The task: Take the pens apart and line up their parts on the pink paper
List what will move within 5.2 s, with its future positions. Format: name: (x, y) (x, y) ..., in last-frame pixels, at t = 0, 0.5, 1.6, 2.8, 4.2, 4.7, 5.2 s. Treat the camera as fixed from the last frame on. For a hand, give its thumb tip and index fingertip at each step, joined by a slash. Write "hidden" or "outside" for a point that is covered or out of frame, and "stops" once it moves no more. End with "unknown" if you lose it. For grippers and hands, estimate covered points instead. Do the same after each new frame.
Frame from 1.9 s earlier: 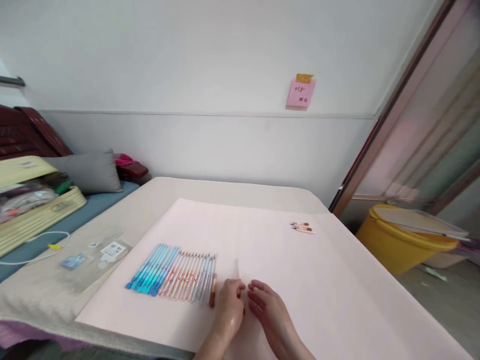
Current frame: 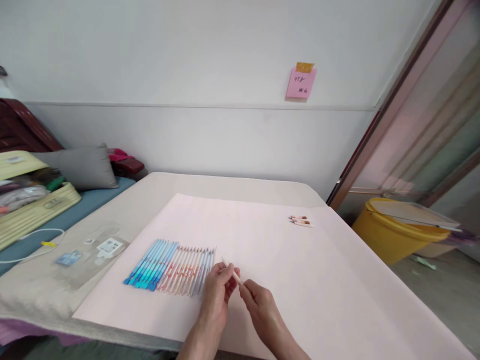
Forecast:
cream pen with brown cap: (239, 280) (239, 280) (237, 284) (267, 272) (254, 305) (257, 307) (251, 298)
left hand: (232, 265)/(231, 267) (231, 263)/(230, 260) (223, 263)/(220, 269) (224, 266)/(222, 269) (256, 294)/(254, 293) (257, 292)/(256, 292) (250, 285)/(249, 287)
right hand: (242, 284)/(246, 301) (242, 285)/(250, 302) (243, 288)/(249, 303) (275, 263)/(266, 271) (249, 284)/(245, 292) (249, 282)/(243, 284) (251, 275)/(242, 284)

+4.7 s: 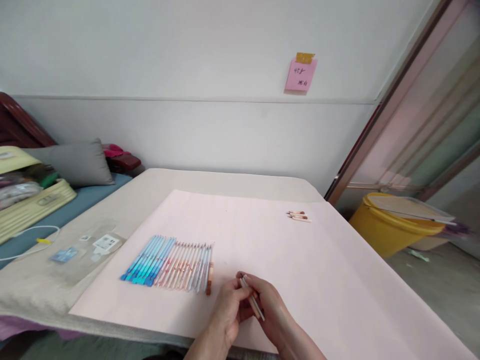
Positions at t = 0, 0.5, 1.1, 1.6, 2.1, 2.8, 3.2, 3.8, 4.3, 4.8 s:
cream pen with brown cap: (253, 301) (248, 292) (221, 267) (233, 278) (239, 283) (239, 283) (224, 268) (222, 267) (220, 264) (241, 253)
left hand: (253, 286)/(253, 286) (247, 280)/(246, 281) (219, 259)/(218, 262) (234, 269)/(233, 270) (241, 274)/(240, 272) (241, 275)/(239, 274) (224, 259)/(222, 262) (224, 260)/(222, 262) (224, 260)/(223, 265) (219, 254)/(221, 256)
right hand: (246, 276)/(240, 278) (247, 269)/(238, 279) (230, 270)/(227, 268) (236, 257)/(238, 258) (238, 260)/(236, 258) (239, 248)/(236, 261) (235, 262)/(229, 260) (226, 267)/(226, 263) (228, 270)/(230, 264) (249, 259)/(252, 252)

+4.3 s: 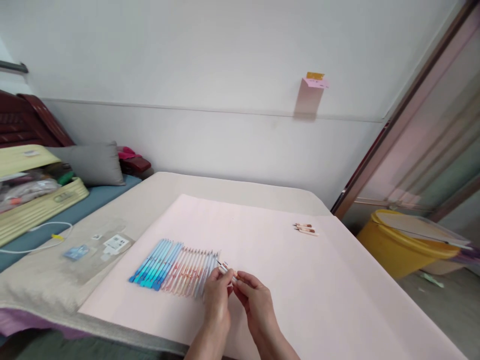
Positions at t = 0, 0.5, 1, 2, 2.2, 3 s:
cream pen with brown cap: (229, 273) (250, 263) (310, 253) (313, 237) stops
left hand: (233, 269)/(232, 274) (229, 263)/(229, 264) (241, 265)/(237, 266) unknown
right hand: (237, 279)/(239, 273) (258, 270)/(260, 263) (317, 258)/(320, 252) (317, 232)/(316, 233) (326, 239)/(327, 236) (321, 240)/(321, 236)

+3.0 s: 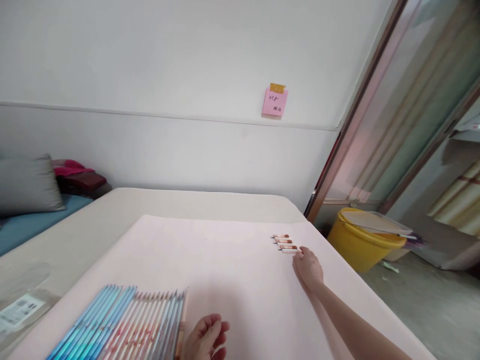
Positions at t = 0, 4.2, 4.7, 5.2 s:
left hand: (222, 318)/(216, 316) outside/(210, 323) (198, 344)/(199, 330) (200, 336)/(198, 305)

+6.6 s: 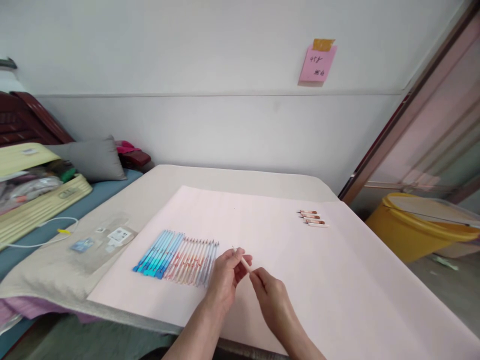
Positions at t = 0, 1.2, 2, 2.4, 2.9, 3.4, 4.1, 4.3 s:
cream pen with brown cap: (250, 270) (254, 265) (250, 266) (250, 264) (255, 260) (254, 257) (258, 255) (258, 255)
left hand: (241, 250)/(244, 253) (242, 250)/(244, 246) (229, 244)/(233, 254) (227, 244)/(232, 255) (236, 246)/(238, 248) (235, 246)/(238, 249) (227, 244)/(230, 246) (227, 243)/(230, 246)
right hand: (254, 273)/(253, 286) (259, 272)/(263, 284) (257, 273)/(262, 285) (262, 269)/(256, 267) (266, 264)/(263, 272) (269, 259)/(269, 272) (278, 256)/(277, 265) (280, 256)/(278, 266)

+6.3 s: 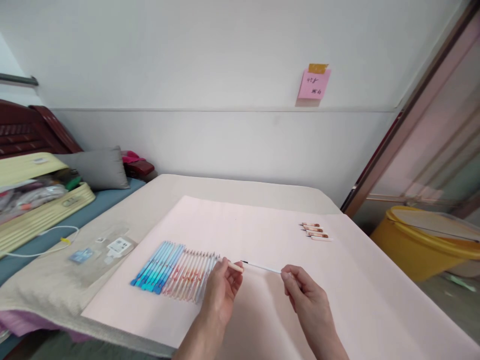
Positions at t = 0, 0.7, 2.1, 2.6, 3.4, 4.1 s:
cream pen with brown cap: (263, 268) (251, 278) (269, 306) (260, 293) (249, 282) (260, 274)
left hand: (229, 259)/(232, 263) (244, 268)/(240, 270) (268, 295)/(268, 293) (259, 283)/(258, 283) (248, 275)/(248, 275) (257, 277)/(254, 274)
right hand: (285, 272)/(282, 277) (262, 282)/(262, 289) (262, 283)/(254, 282) (272, 274)/(262, 275) (261, 285)/(260, 273) (267, 276)/(269, 271)

